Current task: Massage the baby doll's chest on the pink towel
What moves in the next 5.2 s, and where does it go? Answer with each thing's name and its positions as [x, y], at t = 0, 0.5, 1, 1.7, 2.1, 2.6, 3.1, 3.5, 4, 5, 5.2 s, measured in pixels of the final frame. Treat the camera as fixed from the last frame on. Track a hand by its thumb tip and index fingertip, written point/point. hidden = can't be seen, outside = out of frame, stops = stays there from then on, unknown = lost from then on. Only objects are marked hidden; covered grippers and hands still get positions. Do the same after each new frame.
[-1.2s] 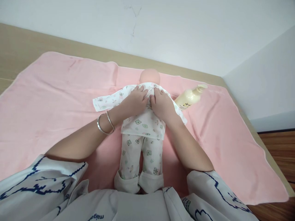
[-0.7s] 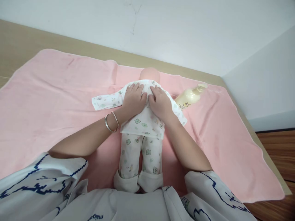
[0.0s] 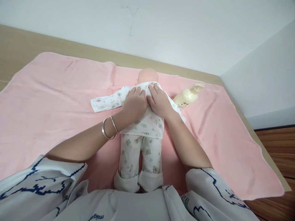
left hand: [145, 97]/[145, 92] [142, 93]/[144, 93] [143, 93]/[146, 95] [144, 94]/[145, 87] [145, 95]/[144, 88] [144, 93]/[146, 92] [147, 98]/[148, 92] [140, 92]/[143, 91] [141, 91]/[141, 85] [144, 95]/[145, 92] [143, 93]/[142, 90]
right hand: [148, 95]/[148, 85] [148, 95]/[146, 88] [148, 97]/[150, 89] [149, 94]/[150, 86] [150, 94]/[150, 85] [147, 101]/[147, 90] [151, 94]/[150, 85] [146, 100]/[147, 93] [150, 93]/[151, 84] [149, 94]/[151, 85] [148, 96]/[147, 97]

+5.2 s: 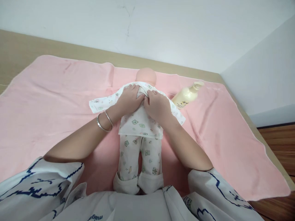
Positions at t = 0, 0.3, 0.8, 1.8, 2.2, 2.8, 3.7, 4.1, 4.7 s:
left hand: [141, 93]/[141, 90] [143, 94]/[142, 92] [141, 93]/[140, 88] [141, 94]/[140, 86] [141, 93]/[139, 86] [142, 93]/[140, 86] [165, 89]/[170, 90] [193, 57]/[189, 78] [180, 67]/[179, 81]
right hand: [146, 96]/[146, 97] [150, 93]/[147, 88] [147, 96]/[149, 87] [147, 96]/[142, 88] [148, 96]/[142, 86] [148, 92]/[142, 84] [173, 77]/[165, 64] [201, 67]/[199, 58] [187, 68]/[177, 80]

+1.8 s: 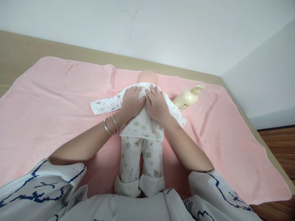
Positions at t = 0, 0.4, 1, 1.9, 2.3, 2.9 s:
left hand: [142, 95]/[141, 88] [143, 95]/[141, 88] [143, 95]/[142, 88] [167, 92]/[172, 93] [195, 61]/[190, 81] [182, 70]/[181, 84]
right hand: [148, 98]/[143, 90] [150, 98]/[144, 88] [150, 94]/[144, 86] [175, 80]/[167, 68] [203, 71]/[200, 62] [189, 71]/[178, 82]

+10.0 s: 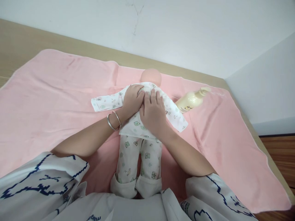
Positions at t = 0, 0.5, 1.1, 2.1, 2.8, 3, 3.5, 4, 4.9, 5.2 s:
left hand: [140, 90]/[145, 88] [140, 90]/[145, 88] [147, 95]/[149, 89] [145, 94]/[147, 91] [146, 93]/[145, 89] [148, 98]/[148, 90] [146, 95]/[145, 88] [144, 93]/[146, 87] [146, 93]/[150, 93] [146, 95]/[147, 89]
right hand: [143, 103]/[146, 90] [153, 93]/[154, 85] [152, 94]/[153, 85] [148, 99]/[153, 88] [150, 92]/[154, 84] [150, 93]/[156, 84] [151, 98]/[154, 87] [146, 105]/[148, 90] [151, 101]/[150, 88] [152, 98]/[150, 87]

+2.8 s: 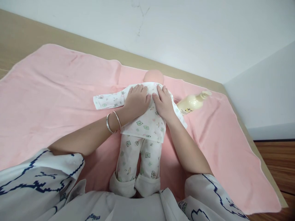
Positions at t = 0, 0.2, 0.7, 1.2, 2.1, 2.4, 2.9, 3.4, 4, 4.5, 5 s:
left hand: [148, 93]/[147, 89] [150, 98]/[150, 91] [148, 96]/[147, 89] [146, 93]/[148, 87] [148, 93]/[151, 93] [148, 96]/[149, 90] [144, 90]/[145, 95] [145, 90]/[147, 90] [146, 91]/[147, 88] [149, 98]/[152, 91] [148, 97]/[148, 89]
right hand: [152, 93]/[156, 85] [152, 94]/[157, 85] [152, 99]/[156, 88] [147, 106]/[150, 91] [153, 102]/[152, 89] [154, 99]/[152, 88] [147, 106]/[147, 91] [152, 99]/[152, 87] unknown

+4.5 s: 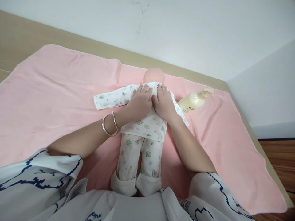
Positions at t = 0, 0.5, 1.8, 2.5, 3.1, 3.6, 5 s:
left hand: [149, 97]/[152, 89] [149, 96]/[148, 88] [145, 91]/[146, 86] [145, 90]/[147, 87] [147, 92]/[149, 89] [147, 91]/[148, 86] [149, 98]/[152, 96]
right hand: [153, 94]/[157, 85] [154, 96]/[157, 88] [152, 95]/[154, 85] [150, 100]/[154, 88] [152, 100]/[154, 87] [154, 94]/[157, 83] [154, 94]/[160, 87]

